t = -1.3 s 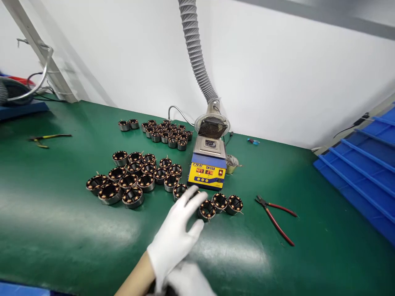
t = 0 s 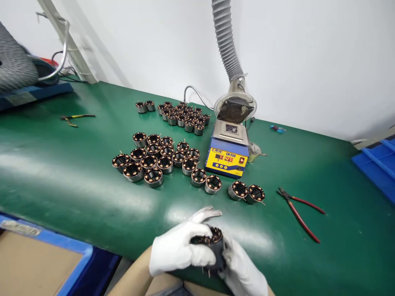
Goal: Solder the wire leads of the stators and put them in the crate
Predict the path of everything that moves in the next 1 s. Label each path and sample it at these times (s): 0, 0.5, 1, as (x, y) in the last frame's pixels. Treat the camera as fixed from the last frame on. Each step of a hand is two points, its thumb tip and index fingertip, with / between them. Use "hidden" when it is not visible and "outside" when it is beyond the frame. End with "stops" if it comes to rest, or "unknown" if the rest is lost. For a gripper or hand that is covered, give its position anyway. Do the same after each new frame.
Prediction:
copper-wound stator: (210, 247) (215, 238) (215, 237)
left hand: (212, 260)/(215, 247) (207, 210)/(214, 218) (210, 210)/(214, 219)
right hand: (226, 243)/(213, 229) (224, 232)/(209, 227) (223, 231)/(210, 227)

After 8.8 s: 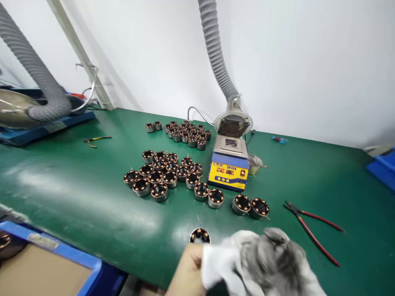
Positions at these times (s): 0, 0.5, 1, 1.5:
copper-wound stator: (200, 239) (200, 239) (201, 244) (204, 247)

